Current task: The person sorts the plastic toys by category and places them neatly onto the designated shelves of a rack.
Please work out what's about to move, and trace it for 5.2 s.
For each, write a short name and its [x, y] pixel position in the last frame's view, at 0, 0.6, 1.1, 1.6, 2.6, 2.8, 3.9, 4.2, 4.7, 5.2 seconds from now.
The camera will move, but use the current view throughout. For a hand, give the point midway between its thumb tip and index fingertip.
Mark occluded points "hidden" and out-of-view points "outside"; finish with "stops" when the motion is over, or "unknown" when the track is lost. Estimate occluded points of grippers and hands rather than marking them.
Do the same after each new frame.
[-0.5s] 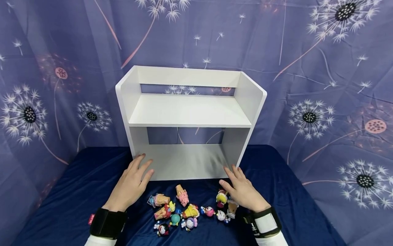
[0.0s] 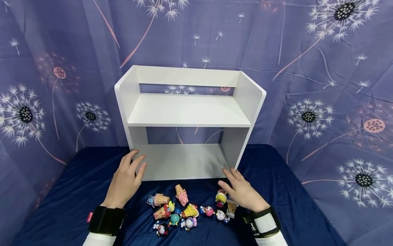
pink ice cream cone toy: [181, 195] [181, 195] [181, 195] [181, 195] [179, 195] [179, 195] [182, 185] [183, 183] [183, 176] [170, 168]
left hand: [147, 161] [133, 150] [134, 146] [136, 148] [136, 151] stops
right hand: [223, 175] [211, 178] [196, 184] [186, 194] [183, 201] [183, 199] [183, 186] [184, 183] [183, 175] [170, 165]

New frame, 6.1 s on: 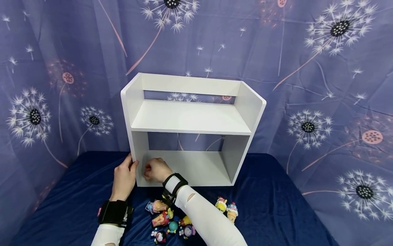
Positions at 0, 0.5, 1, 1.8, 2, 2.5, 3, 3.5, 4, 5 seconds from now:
right hand: [147, 173] [145, 172] [145, 172] [144, 172] [144, 172] [142, 168] [146, 162] [165, 169] [181, 179] [212, 188]

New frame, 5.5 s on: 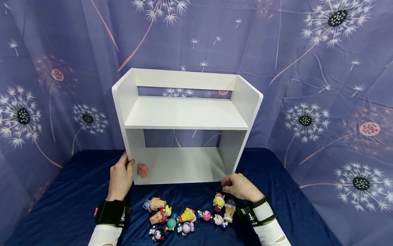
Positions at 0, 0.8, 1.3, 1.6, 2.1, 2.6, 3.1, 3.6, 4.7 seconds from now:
blue and white ice cream toy with red top: [230, 210] [230, 210] [230, 212] [231, 212] [233, 205] [233, 200] [228, 195] [199, 178] [160, 167]
right hand: [224, 188] [227, 200] [229, 203] [230, 202] [233, 196] [232, 192] [227, 186] [200, 169] [161, 163]

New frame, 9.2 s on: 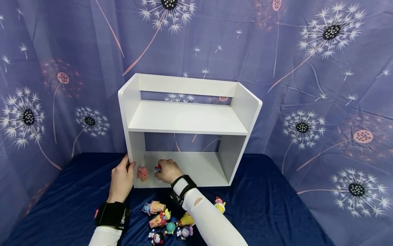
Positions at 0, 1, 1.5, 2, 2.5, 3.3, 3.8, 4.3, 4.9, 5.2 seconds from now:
right hand: [159, 172] [157, 166] [170, 163] [189, 169] [200, 173] [215, 186] [222, 192] [223, 199] [222, 204] [221, 205]

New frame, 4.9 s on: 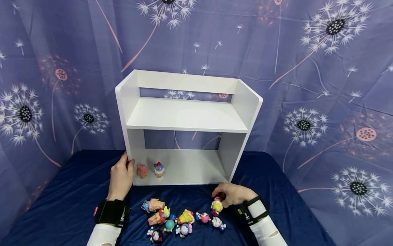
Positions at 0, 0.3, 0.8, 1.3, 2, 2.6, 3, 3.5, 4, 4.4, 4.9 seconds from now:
yellow and pink ice cream toy: [217, 205] [216, 204] [214, 201] [213, 197] [211, 190] [205, 170] [193, 165] [182, 166] [177, 169] [176, 172] [175, 173]
right hand: [221, 202] [221, 204] [219, 201] [216, 196] [212, 189] [204, 170] [192, 165] [182, 166] [179, 166] [176, 166] [175, 167]

